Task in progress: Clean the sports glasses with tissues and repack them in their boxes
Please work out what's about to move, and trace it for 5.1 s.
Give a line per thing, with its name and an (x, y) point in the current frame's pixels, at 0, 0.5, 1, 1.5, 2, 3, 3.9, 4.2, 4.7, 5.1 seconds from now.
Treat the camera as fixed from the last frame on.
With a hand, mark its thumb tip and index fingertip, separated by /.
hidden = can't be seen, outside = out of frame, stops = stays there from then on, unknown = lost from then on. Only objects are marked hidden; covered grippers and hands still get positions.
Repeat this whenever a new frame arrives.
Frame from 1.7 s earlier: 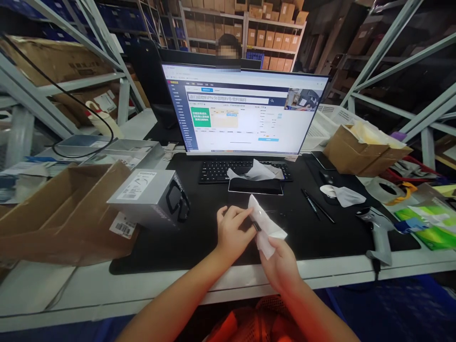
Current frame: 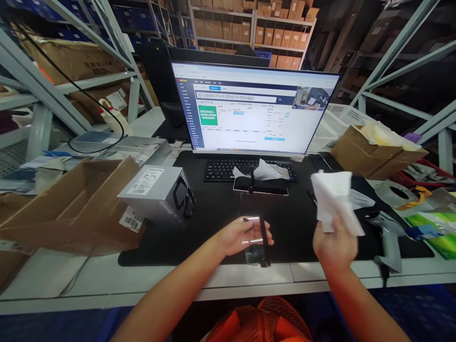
black-framed sports glasses: (255, 231) (258, 245) (260, 246) (259, 239) (263, 247) (275, 226) (272, 216) (270, 212) (267, 215) (272, 216)
white cleaning tissue: (335, 201) (265, 227) (268, 220) (296, 191) (266, 221) hidden (271, 229) (269, 231) (267, 228) (276, 224)
left hand: (253, 221)/(266, 226) (258, 240)/(271, 233) (257, 240)/(270, 251) (259, 234)/(271, 240) (261, 238)/(274, 247) (255, 223)/(257, 211) (254, 222)/(256, 210) (251, 218)/(253, 205) (249, 222)/(254, 208) (253, 218)/(255, 208)
right hand: (307, 217)/(313, 214) (269, 245)/(257, 238) (273, 228)/(260, 222) (298, 205)/(296, 189) (267, 233)/(256, 222) unknown

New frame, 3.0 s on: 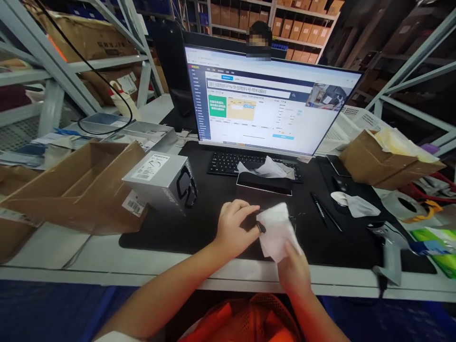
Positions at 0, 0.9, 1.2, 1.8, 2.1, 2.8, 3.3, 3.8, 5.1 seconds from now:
black-framed sports glasses: (276, 226) (274, 216) (272, 211) (269, 214) (274, 216) (266, 208) (247, 223) (269, 235) (261, 210)
white cleaning tissue: hidden (272, 228) (270, 230) (267, 227) (278, 224) (306, 225) (348, 187) (266, 212) hidden
left hand: (257, 220)/(259, 209) (256, 219)/(258, 207) (253, 215)/(255, 203) (250, 219)/(256, 205) (254, 215)/(257, 205) (252, 207)/(250, 197) (245, 212)/(258, 206) (259, 226)/(264, 221) (251, 211)/(247, 197)

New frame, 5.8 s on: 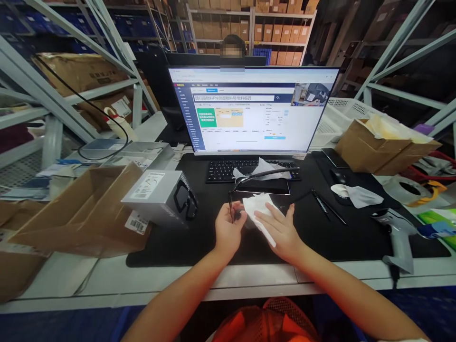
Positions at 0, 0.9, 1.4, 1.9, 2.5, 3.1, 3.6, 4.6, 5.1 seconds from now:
black-framed sports glasses: (260, 202) (251, 210) (251, 212) (268, 227) (240, 218) (241, 208) (263, 226) (229, 204) (252, 205)
white cleaning tissue: (259, 214) (285, 204) (286, 204) (285, 205) (283, 206) (282, 207) (271, 228) (364, 197) (402, 185)
left hand: (246, 210)/(240, 206) (239, 215)/(234, 202) (241, 216)/(237, 202) (253, 224)/(254, 211) (237, 211)/(250, 207) (235, 205)/(248, 203) (254, 218)/(259, 216) (232, 200)/(238, 201) (243, 205)/(242, 194)
right hand: (268, 229)/(255, 220) (290, 199)/(287, 199) (290, 203)/(286, 203) unknown

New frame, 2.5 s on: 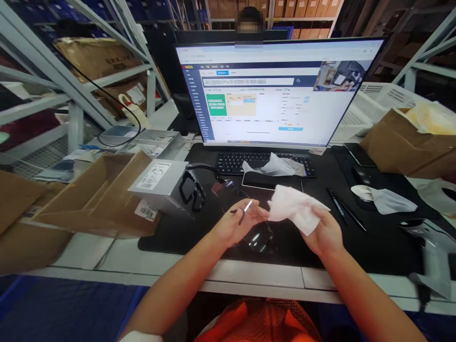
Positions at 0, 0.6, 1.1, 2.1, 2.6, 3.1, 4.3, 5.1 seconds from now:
black-framed sports glasses: (246, 217) (248, 206) (270, 227) (236, 198) (261, 203) (282, 219) (292, 225) (292, 226)
white cleaning tissue: (296, 208) (293, 208) (280, 232) (397, 206) (450, 194) stops
left hand: (243, 210)/(258, 205) (242, 203)/(256, 200) (262, 218)/(267, 215) (239, 196)/(246, 196) (251, 203)/(250, 190) (270, 241)/(274, 204) (261, 230)/(263, 207) (261, 231)/(262, 206)
right hand: (312, 205)/(293, 193) (300, 206)/(290, 197) (281, 223)/(277, 219) unknown

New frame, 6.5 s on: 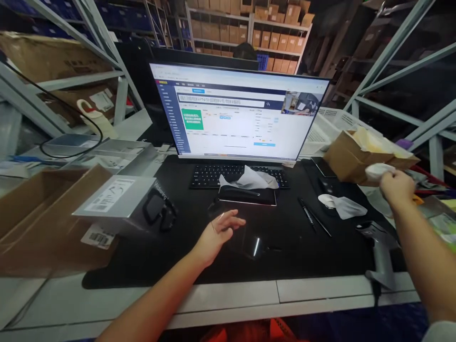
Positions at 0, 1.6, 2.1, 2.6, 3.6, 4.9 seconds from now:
black-framed sports glasses: (242, 237) (238, 252) (237, 235) (244, 235) (247, 251) (251, 260)
white cleaning tissue: (378, 172) (428, 176) (384, 175) (334, 174) (256, 233) (295, 235)
left hand: (234, 229)/(238, 213) (231, 242)/(238, 222) (227, 225)/(226, 211) (232, 230)/(231, 211) (238, 244)/(242, 223) (233, 249)/(235, 224)
right hand: (373, 172)/(365, 177) (428, 176)/(432, 173) unknown

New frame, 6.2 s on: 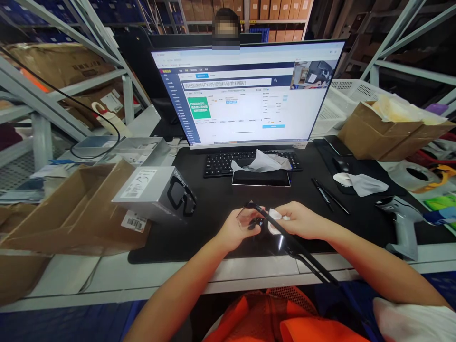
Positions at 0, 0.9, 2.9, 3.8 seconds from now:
black-framed sports glasses: (272, 234) (268, 235) (240, 201) (223, 190)
white cleaning tissue: (276, 220) (288, 208) hidden (437, 182)
left hand: (262, 231)/(263, 212) (256, 227)/(257, 207) (231, 195)/(233, 184) (216, 188)/(218, 178)
right hand: (270, 226)/(277, 231) (286, 202)/(288, 209) unknown

